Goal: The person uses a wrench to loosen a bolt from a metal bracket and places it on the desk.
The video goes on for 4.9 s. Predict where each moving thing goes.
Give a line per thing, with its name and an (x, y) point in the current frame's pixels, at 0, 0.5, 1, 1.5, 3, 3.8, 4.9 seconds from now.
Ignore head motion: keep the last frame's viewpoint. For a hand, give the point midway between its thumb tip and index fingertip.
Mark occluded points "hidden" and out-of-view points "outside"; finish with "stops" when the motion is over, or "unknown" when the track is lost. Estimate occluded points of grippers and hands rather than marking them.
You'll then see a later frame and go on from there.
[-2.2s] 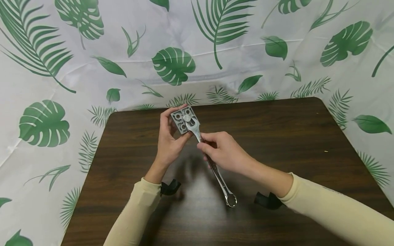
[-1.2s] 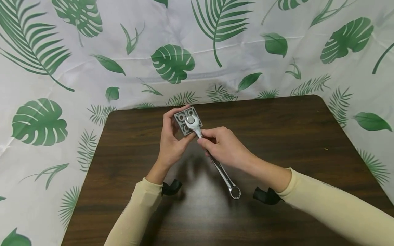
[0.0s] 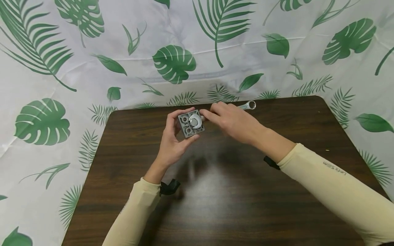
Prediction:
silver combination wrench: (223, 113) (224, 101) (228, 107) (230, 134) (217, 160) (215, 156) (227, 130)
right hand: (212, 117) (209, 112) (216, 112) (216, 125) (206, 138) (203, 136) (209, 125)

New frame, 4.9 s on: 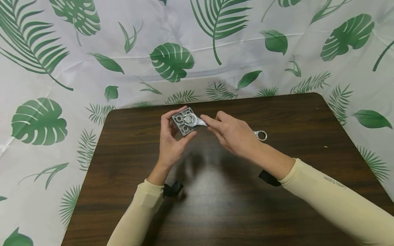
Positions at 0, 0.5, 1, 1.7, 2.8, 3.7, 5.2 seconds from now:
silver combination wrench: (226, 128) (223, 120) (221, 114) (217, 100) (224, 144) (207, 156) (221, 111)
square gray metal bracket: (185, 121) (183, 120) (185, 121) (192, 127) (181, 118) (183, 119) (188, 124)
silver hex bolt: (188, 119) (186, 118) (187, 119) (194, 124) (183, 117) (186, 118) (191, 123)
left hand: (190, 121) (187, 120) (189, 122) (195, 128) (185, 119) (186, 120) (191, 125)
right hand: (207, 124) (211, 120) (212, 115) (214, 105) (213, 136) (198, 146) (217, 115)

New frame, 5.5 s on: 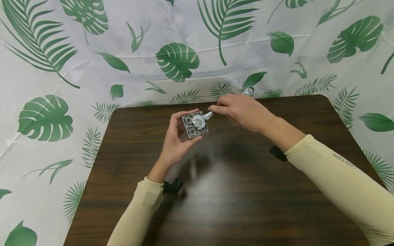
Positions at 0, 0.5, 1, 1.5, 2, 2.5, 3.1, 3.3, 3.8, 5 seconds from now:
silver combination wrench: (224, 106) (221, 98) (230, 98) (242, 122) (228, 152) (217, 160) (217, 155) (220, 150) (227, 135) (225, 105)
square gray metal bracket: (195, 125) (199, 127) (196, 127) (190, 121) (188, 119) (189, 119) (192, 120) (192, 120) (190, 121) (198, 127)
silver hex bolt: (197, 124) (201, 126) (198, 125) (192, 119) (190, 117) (192, 117) (195, 118) (194, 118) (194, 119) (201, 125)
left hand: (198, 125) (201, 128) (199, 127) (194, 122) (192, 120) (193, 119) (196, 120) (195, 121) (195, 121) (201, 127)
right hand: (219, 112) (218, 105) (224, 104) (232, 118) (218, 144) (209, 149) (208, 145) (209, 143) (217, 131) (221, 112)

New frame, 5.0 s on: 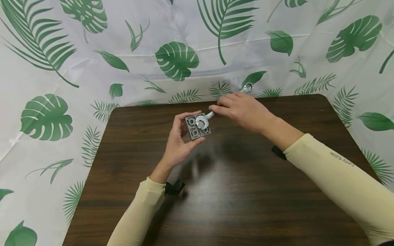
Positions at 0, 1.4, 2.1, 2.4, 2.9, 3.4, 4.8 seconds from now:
silver combination wrench: (225, 105) (234, 135) (219, 160) (214, 163) (211, 160) (216, 151) (227, 114)
square gray metal bracket: (198, 126) (191, 121) (189, 119) (190, 118) (193, 120) (190, 120) (195, 127)
silver hex bolt: (200, 124) (193, 119) (192, 117) (193, 116) (195, 118) (192, 119) (197, 126)
left hand: (200, 127) (194, 121) (193, 119) (193, 119) (195, 120) (194, 121) (198, 128)
right hand: (221, 111) (223, 128) (210, 149) (206, 149) (204, 143) (206, 141) (220, 118)

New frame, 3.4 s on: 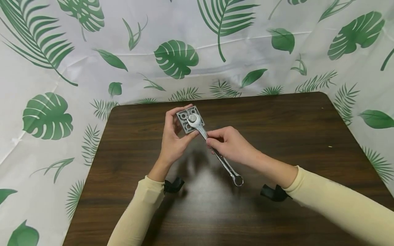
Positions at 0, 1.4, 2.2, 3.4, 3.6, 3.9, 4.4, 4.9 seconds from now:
silver combination wrench: (216, 150) (228, 114) (230, 108) (253, 163) (254, 166) stops
square gray metal bracket: (190, 120) (195, 127) (197, 133) (190, 133) stops
silver hex bolt: (192, 118) (197, 125) (199, 131) (192, 131) stops
left hand: (193, 120) (197, 128) (199, 134) (193, 134) stops
right hand: (206, 140) (220, 117) (221, 114) (251, 149) (252, 151) stops

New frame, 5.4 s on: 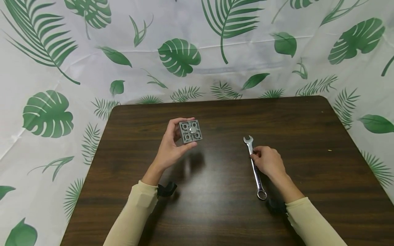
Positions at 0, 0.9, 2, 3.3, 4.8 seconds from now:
right hand: (254, 153) (249, 137) (196, 128) stops

